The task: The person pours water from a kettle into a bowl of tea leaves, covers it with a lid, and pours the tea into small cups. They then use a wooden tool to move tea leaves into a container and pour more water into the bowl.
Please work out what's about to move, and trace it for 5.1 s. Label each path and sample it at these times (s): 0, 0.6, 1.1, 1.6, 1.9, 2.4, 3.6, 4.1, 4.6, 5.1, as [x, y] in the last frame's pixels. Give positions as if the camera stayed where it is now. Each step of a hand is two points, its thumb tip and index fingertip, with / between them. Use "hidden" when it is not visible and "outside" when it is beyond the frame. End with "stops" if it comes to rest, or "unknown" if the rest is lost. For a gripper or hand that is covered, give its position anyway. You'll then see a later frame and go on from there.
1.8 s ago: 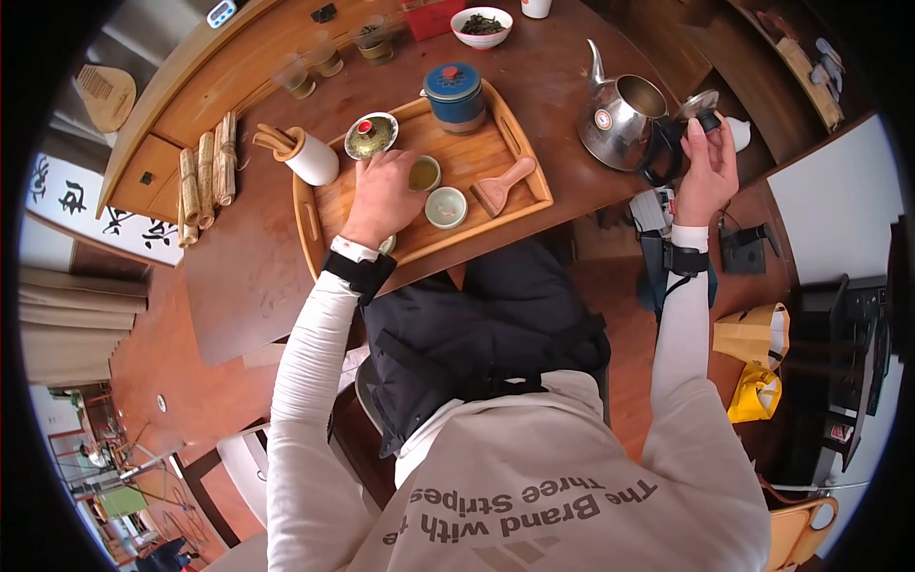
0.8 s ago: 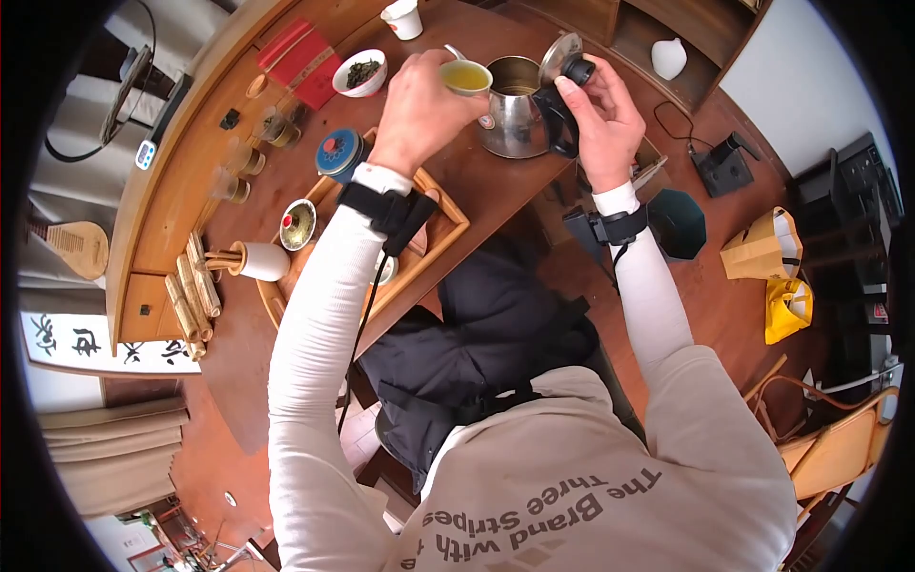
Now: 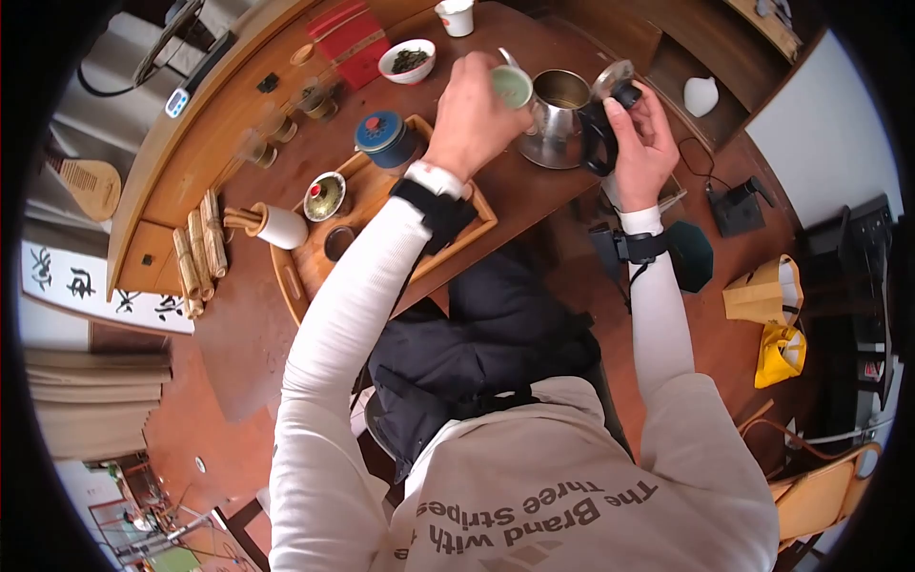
pale green teacup: [509, 89] [385, 207] stops
dark brown teacup: [339, 243] [339, 243] [339, 243] [339, 241] [338, 243] [371, 184] hidden [419, 158] [331, 246] [336, 244]
steel kettle lid with black knob: [616, 82] [613, 84] [616, 85] [616, 84] [615, 84] [617, 83] [616, 84] [580, 65] [554, 84] [554, 84]
left hand: [520, 110]/[493, 65] [398, 219]/[364, 197] [358, 246]/[318, 232] [358, 251]/[327, 237] [357, 250]/[329, 234] [392, 199]/[365, 173] [564, 83]/[587, 64] [442, 168]/[397, 145] [344, 250]/[314, 247] [286, 328]/[265, 320]
right hand: [610, 104]/[629, 84] [613, 103]/[631, 84] [617, 103]/[633, 84] [614, 103]/[630, 84] [612, 104]/[629, 83] [611, 104]/[632, 84] [607, 105]/[628, 85] [584, 82]/[598, 64] [564, 109]/[565, 99] [519, 194]/[514, 193]

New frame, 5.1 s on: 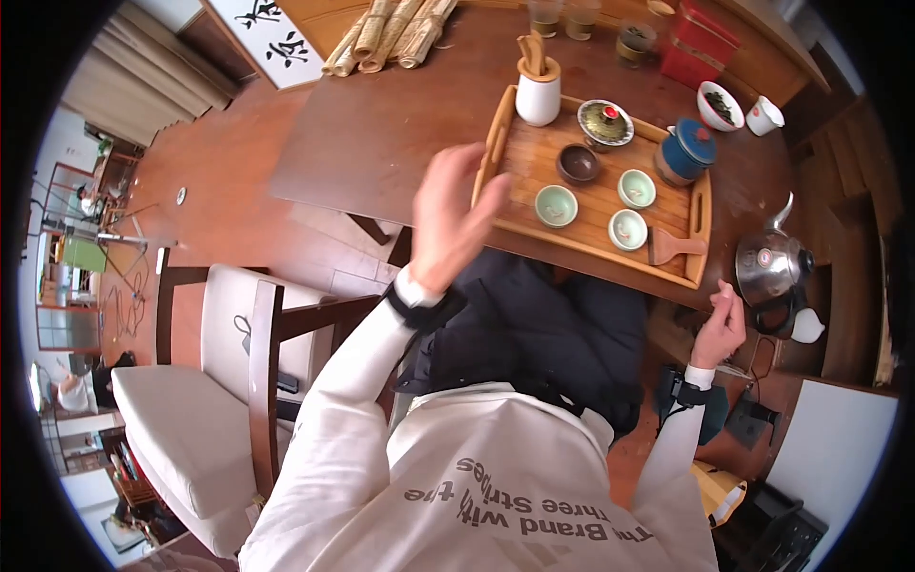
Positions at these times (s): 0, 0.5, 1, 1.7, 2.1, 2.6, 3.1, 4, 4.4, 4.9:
pale green teacup: [628, 229] [628, 229] [628, 229] [628, 229] [628, 229] [628, 229] [623, 229] [614, 216] stops
pale green teacup: [555, 206] [555, 206] [555, 206] [555, 206] [555, 206] [555, 206] [570, 206] stops
left hand: [502, 186]/[483, 155] [313, 377]/[308, 379] [317, 378]/[292, 376] [390, 278]/[389, 288] [540, 222]/[533, 184] [565, 228]/[552, 182] [579, 232]/[562, 153] [584, 233]/[565, 159] [584, 204]/[561, 158] [547, 108]/[517, 79]
right hand: [727, 291]/[720, 283] [724, 292]/[717, 286] [721, 289]/[718, 282] [729, 281]/[723, 270] [668, 258]/[684, 249] [643, 226]/[655, 218] [636, 212]/[651, 175] [701, 227]/[700, 228] [714, 232]/[701, 239] [712, 229]/[699, 239]

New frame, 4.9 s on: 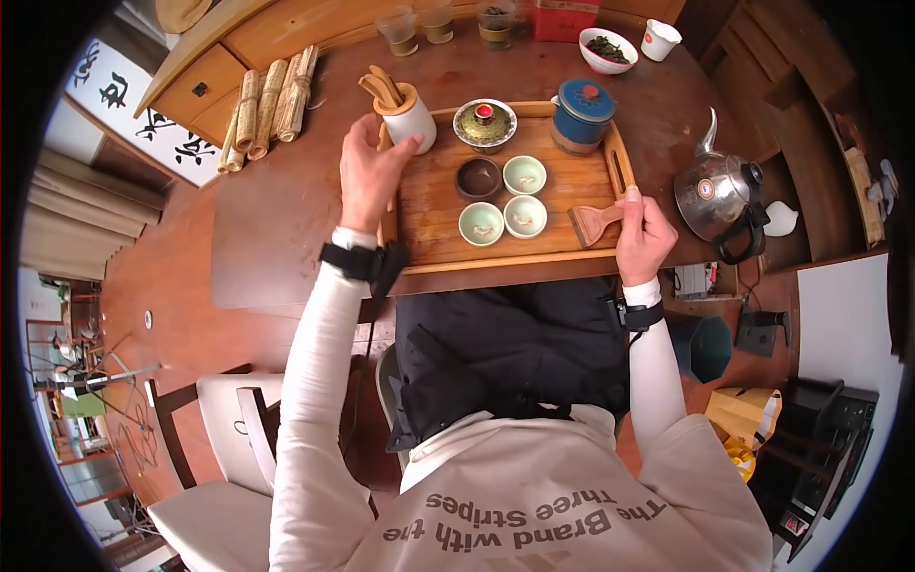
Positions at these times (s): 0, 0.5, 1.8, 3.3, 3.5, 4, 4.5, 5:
white holder with wooden tea tools: [409, 122] [410, 121] [422, 73] stops
blue ceramic teapot: [582, 114] [582, 114] [582, 114] [582, 114] [589, 116] [583, 61] [564, 68] [557, 65]
left hand: [416, 138]/[380, 119] [422, 109]/[398, 99] [498, 116]/[446, 82] [605, 134]/[598, 70] [594, 135]/[594, 73] [598, 67]/[579, 22] [577, 77]/[551, 32] [482, 195]/[484, 164]

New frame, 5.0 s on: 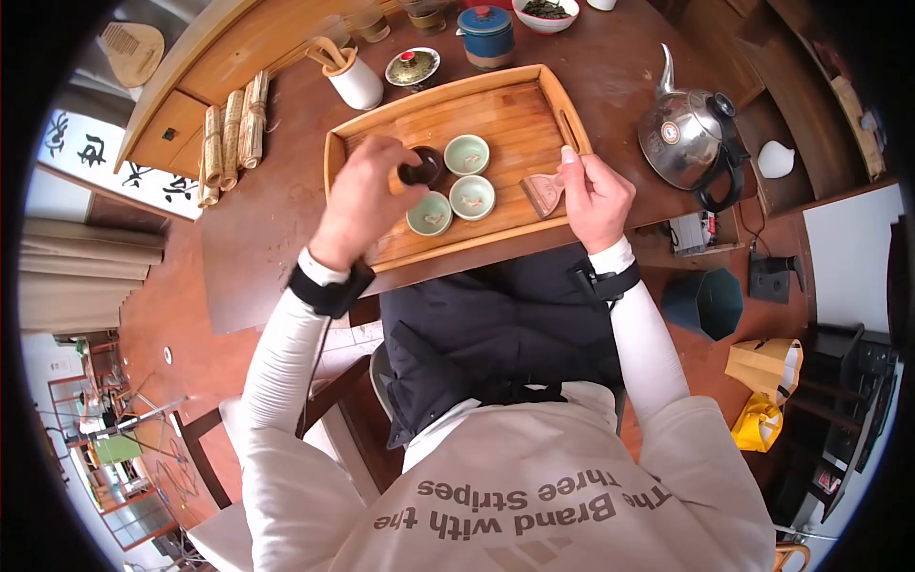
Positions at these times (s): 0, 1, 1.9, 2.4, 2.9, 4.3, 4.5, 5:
pale green teacup: [466, 154] [466, 154] [469, 154] [452, 158] [280, 185] [263, 221] stops
pale green teacup: [472, 197] [472, 197] [473, 198] [460, 203] [297, 225] [272, 247] stops
pale green teacup: [429, 213] [288, 229] stops
dark brown teacup: [423, 167] [280, 196] stops
flat wooden tea brush: [543, 192] [540, 192] [539, 192] [539, 193] [540, 192] [557, 196] [551, 198] [559, 181]
left hand: [418, 186]/[414, 154] [282, 219]/[276, 204] [461, 184]/[463, 169] [444, 188]/[447, 176] [286, 214]/[280, 202] [344, 226]/[334, 216] [344, 225]/[335, 219] [336, 215]/[331, 219]
right hand: [565, 153]/[572, 175] [563, 153]/[565, 166] [562, 151]/[568, 171] [563, 152]/[567, 168] [565, 153]/[567, 169] [573, 181]/[590, 170] [568, 204]/[585, 185] [579, 192]/[595, 187]

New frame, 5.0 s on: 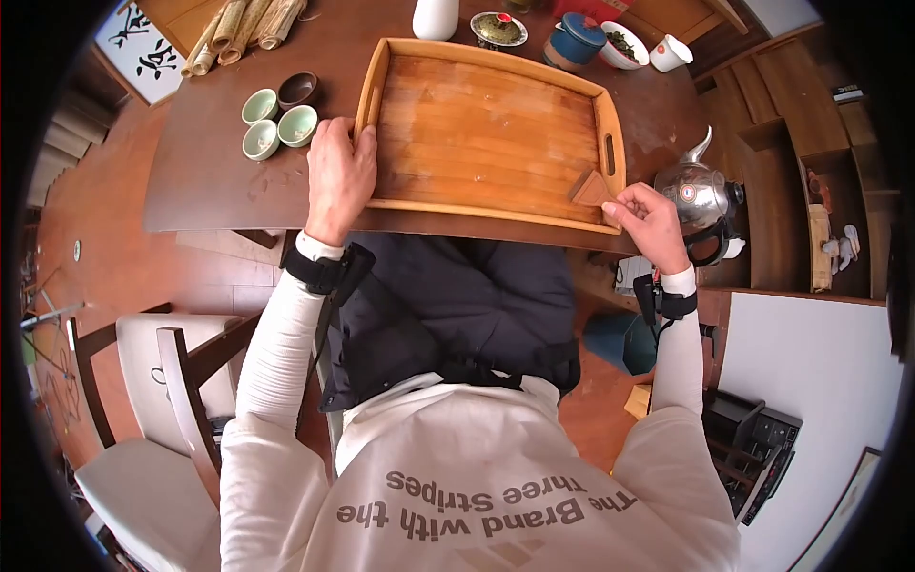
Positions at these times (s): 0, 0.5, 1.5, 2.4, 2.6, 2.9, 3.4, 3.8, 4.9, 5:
wooden tea tray: [489, 139] [487, 141] [454, 327] [474, 349] [497, 317] [517, 303] [518, 308] [457, 304] [483, 391] [524, 393]
flat wooden tea brush: [593, 192] [600, 174] [582, 330] [610, 103] [598, 86] [599, 147] [589, 301] [405, 72] [584, 378] [650, 384]
left hand: [369, 128]/[355, 131] [376, 120]/[357, 137] [339, 374]/[350, 370] [374, 356]/[381, 358] [406, 321]/[410, 326] [431, 300]/[434, 308] [430, 306]/[435, 306] [368, 312]/[375, 315] [373, 395]/[379, 399] [409, 394]/[412, 398]
right hand: [608, 208]/[621, 209] [618, 184]/[620, 186] [604, 340]/[606, 343] [628, 111]/[625, 105] [613, 90]/[613, 87] [619, 150]/[621, 151] [595, 303]/[601, 299] [422, 72]/[429, 71] [605, 390]/[602, 385] [665, 399]/[660, 395]

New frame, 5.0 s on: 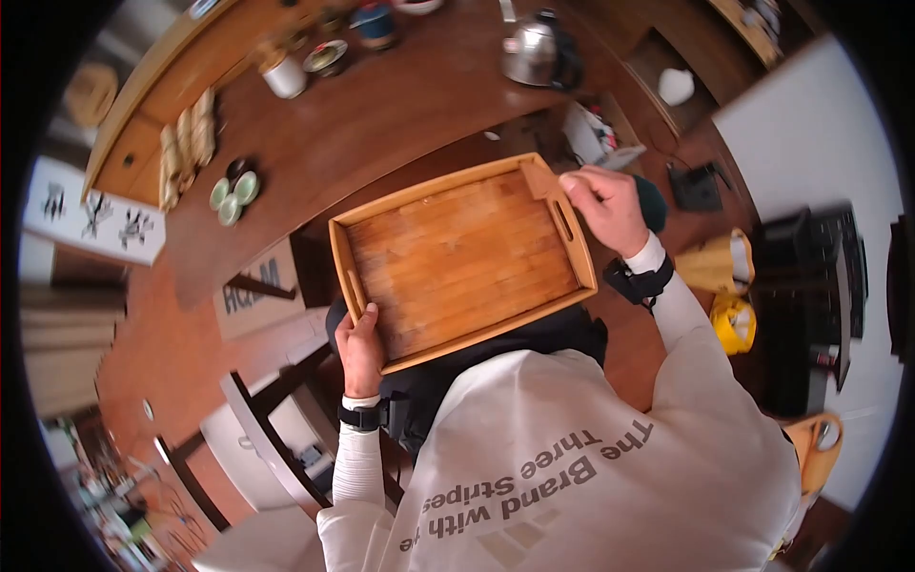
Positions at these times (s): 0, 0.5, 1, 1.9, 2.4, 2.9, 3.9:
wooden tea tray: [460, 260] [647, 162] [761, 144] [776, 181] [778, 180] [775, 168] [776, 172]
flat wooden tea brush: [542, 182] [717, 256] [734, 208] hidden hidden [745, 181] [748, 187]
left hand: [371, 303]/[380, 308] [596, 154]/[590, 135] [706, 131]/[736, 110] [728, 162]/[763, 149] [731, 161]/[765, 148] [725, 158]/[758, 138] [724, 160]/[760, 142]
right hand: [567, 184]/[567, 188] [726, 264]/[719, 276] [744, 216]/[733, 219] [753, 195]/[748, 190] stops

